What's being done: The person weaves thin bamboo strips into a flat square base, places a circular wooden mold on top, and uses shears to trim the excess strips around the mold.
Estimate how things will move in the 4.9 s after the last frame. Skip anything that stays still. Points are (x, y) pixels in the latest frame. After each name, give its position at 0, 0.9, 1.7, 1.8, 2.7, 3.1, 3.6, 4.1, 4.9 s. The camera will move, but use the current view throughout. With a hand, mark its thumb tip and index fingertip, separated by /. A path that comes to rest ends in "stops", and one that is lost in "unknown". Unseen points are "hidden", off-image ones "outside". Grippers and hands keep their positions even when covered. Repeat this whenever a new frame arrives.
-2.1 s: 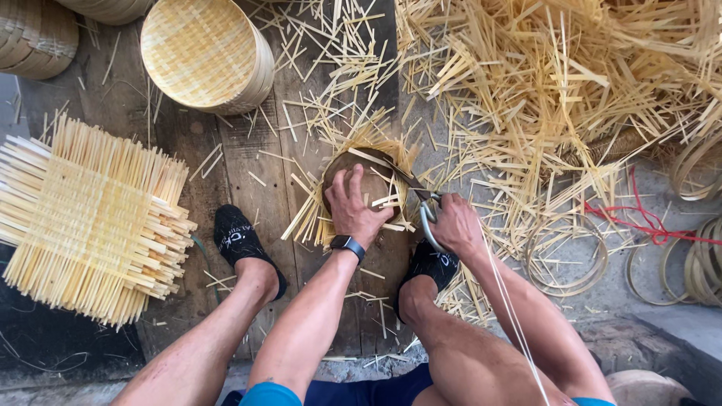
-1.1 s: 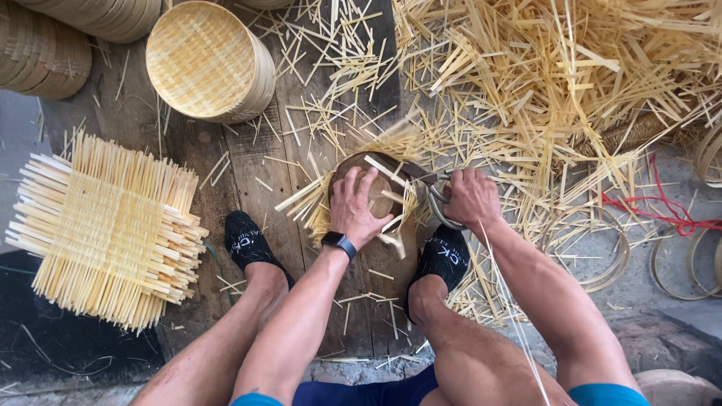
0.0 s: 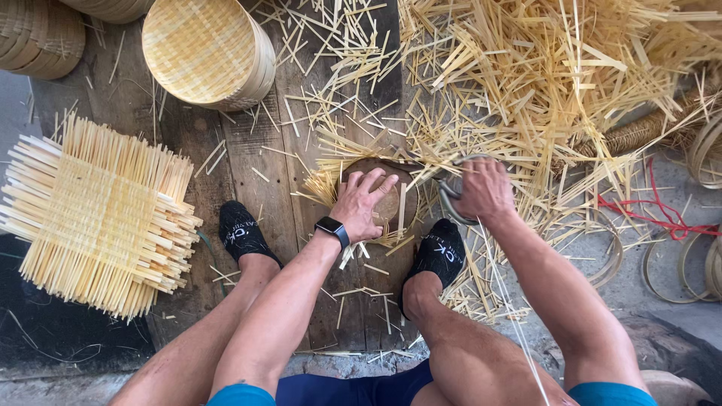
large metal shears: (442, 176) (439, 173) (442, 179) (445, 180) (446, 184) (432, 179) (439, 192) (431, 181) (469, 167)
round dark wooden mold: (377, 196) (369, 198) (371, 196) (372, 195) (366, 201) (364, 200) (364, 203) (365, 205) (377, 210)
left hand: (374, 234)/(395, 177) (379, 226)/(389, 175) (393, 219)/(363, 167) (392, 222)/(365, 168) (382, 232)/(385, 178) (378, 234)/(391, 187) (386, 225)/(360, 172) (380, 235)/(370, 175) (376, 162)/(367, 165)
right hand: (446, 188)/(470, 169) (439, 187)/(465, 167) (447, 188)/(467, 178) (452, 188)/(470, 171) (454, 177)/(466, 173) (439, 181)/(448, 173) (427, 190)/(436, 182) (436, 183)/(452, 184) (409, 200)/(416, 190)

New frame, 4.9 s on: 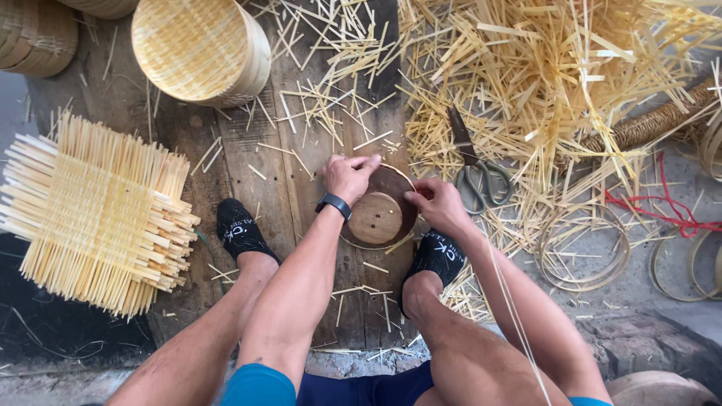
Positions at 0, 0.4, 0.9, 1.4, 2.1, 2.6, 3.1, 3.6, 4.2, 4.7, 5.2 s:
round dark wooden mold: (376, 208) (378, 206) (374, 207) (370, 190) (384, 200) (406, 205) (365, 181) stops
round woven bamboo tray: (376, 206) (378, 205) (374, 207) (370, 190) (383, 183) (337, 176) (328, 185) (356, 187) (358, 188) (318, 118) (176, 22)
left hand: (376, 159)/(366, 162) (383, 162)/(373, 161) (341, 201)/(334, 194) (354, 224)/(357, 220) (371, 217)/(360, 188) (297, 156)/(312, 153) (277, 148)/(289, 154) (409, 227)/(388, 187) (304, 176)/(317, 149) (300, 166)/(306, 159) (222, 76)/(218, 80)
right hand: (409, 197)/(416, 188) (409, 189)/(415, 188) (408, 207)/(410, 207) (402, 211)/(400, 215) (380, 207)/(406, 175) (420, 215)/(413, 201) (415, 187)/(395, 199) (413, 219)/(413, 215) (415, 217)/(416, 216) stops

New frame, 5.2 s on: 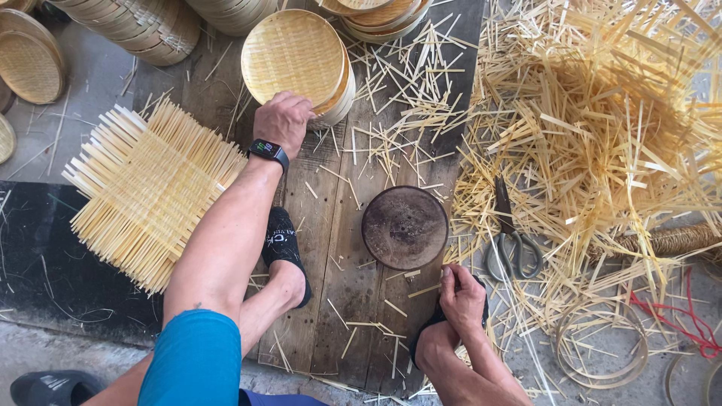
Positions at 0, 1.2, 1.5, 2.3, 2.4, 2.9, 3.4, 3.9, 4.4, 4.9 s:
square woven bamboo mat: (158, 189) (158, 189) (158, 189) (149, 195) (147, 193) (160, 186) (156, 191) (75, 114) (417, 224) (419, 223)
left hand: (312, 109)/(308, 111) (227, 245)/(193, 206) (212, 248)/(189, 225) (179, 233)/(178, 229) (182, 223)/(180, 224) (204, 221)/(207, 208) (237, 214)/(238, 209) (45, 164)/(64, 168) (419, 308)/(421, 290) (391, 247)/(375, 217)
right hand: (447, 269)/(446, 267) (446, 271)/(444, 270) (446, 272)/(445, 268) (450, 266)/(447, 266) (449, 267)/(447, 267) (451, 267)/(449, 266) (450, 268)/(448, 266) (451, 266)/(448, 263) (492, 263)/(477, 263) (487, 255)/(478, 256)

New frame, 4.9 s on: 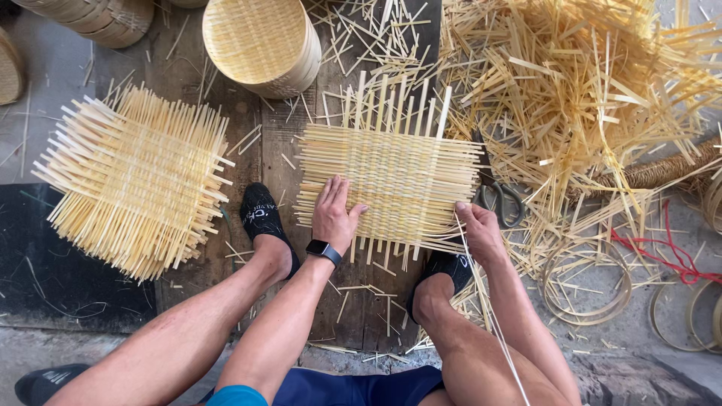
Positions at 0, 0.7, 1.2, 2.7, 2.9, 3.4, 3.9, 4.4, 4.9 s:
thin bamboo hoop: hidden hidden hidden (551, 249) (486, 306) (387, 286) (359, 186) (383, 194) (371, 178)
left hand: (365, 208)/(344, 179) (369, 207)/(349, 181) (380, 230)/(392, 196) (459, 250)/(474, 219) (456, 249)/(456, 234) (331, 176)/(333, 228) (288, 148)/(319, 155) (320, 158)/(324, 184) (315, 168)/(324, 162)
right hand: (459, 203)/(452, 205) (415, 211)/(432, 191) (433, 210)/(449, 192) (571, 284)/(566, 271) (500, 263)/(519, 248) (355, 227)/(354, 212) (444, 152)/(431, 155) (454, 157)/(449, 191) (421, 181)/(428, 177)

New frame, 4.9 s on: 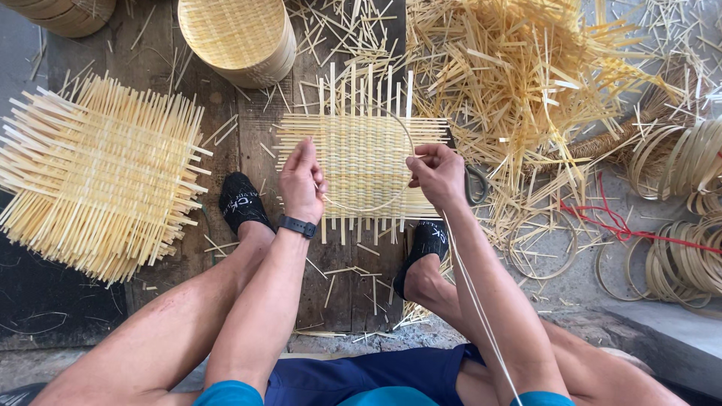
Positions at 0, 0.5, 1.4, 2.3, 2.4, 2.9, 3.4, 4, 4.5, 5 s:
square woven bamboo mat: (363, 161) (363, 161) (363, 161) (363, 161) (378, 144) (383, 145) (382, 143) (377, 166) (389, 142) (370, 171)
thin bamboo hoop: (361, 158) (373, 170) (372, 173) (379, 162) (381, 157) (381, 155) (380, 154) (377, 167) (394, 145) hidden
left hand: (306, 148)/(313, 143) (331, 170)/(328, 163) (330, 174)/(324, 169) (376, 130)/(372, 118) (385, 122)/(384, 111) (385, 114)/(381, 117) (381, 115)/(381, 118) (382, 117)/(370, 132) (399, 148)/(382, 122) (369, 204)/(366, 208)
right hand: (409, 158)/(414, 155) (417, 165)/(420, 158) (414, 169)/(419, 165) (368, 199)/(370, 154) (355, 200)/(359, 156) (354, 191)/(358, 159) (361, 183)/(365, 150) (405, 112)/(396, 130) (600, 159)/(600, 174) (470, 203)/(486, 191)

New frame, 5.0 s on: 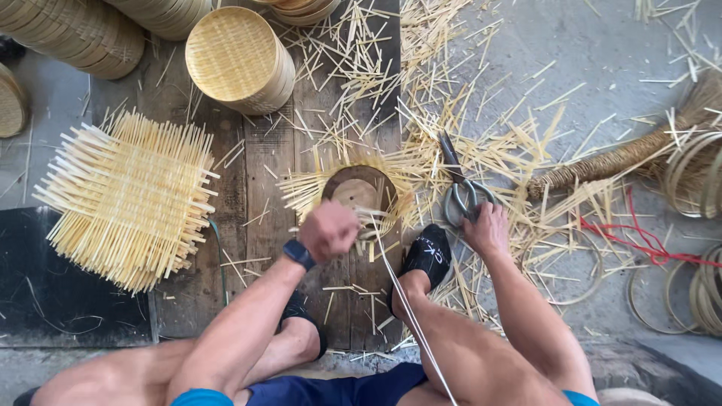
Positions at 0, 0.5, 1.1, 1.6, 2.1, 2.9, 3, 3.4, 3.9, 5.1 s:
large metal shears: (459, 183) (457, 199) (437, 218) (435, 203) (431, 196) (435, 194) (425, 195) (432, 193) (437, 198) (414, 190)
round dark wooden mold: (360, 197) (360, 195) (361, 188) (374, 185) (378, 192) (373, 194) (374, 197) (371, 202) (374, 207) (363, 200)
square woven bamboo mat: (350, 194) (352, 195) (354, 190) (371, 183) (376, 186) (371, 190) (371, 192) (370, 197) (372, 202) (362, 196)
left hand: (349, 227)/(348, 231) (380, 222)/(379, 184) (388, 201)/(347, 165) (391, 207)/(378, 157) (382, 221)/(393, 171) (384, 220)/(396, 176) (384, 222)/(398, 178) (373, 232)/(400, 195) (396, 220)/(358, 178) (373, 230)/(385, 183)
right hand: (462, 220)/(479, 207) (459, 227)/(471, 215) (429, 226)/(452, 216) (435, 215)/(454, 192) (432, 203)/(456, 185) (439, 202)/(461, 183) (430, 200)/(453, 185) (429, 200)/(456, 181) (441, 205)/(457, 191) (428, 196)/(441, 191)

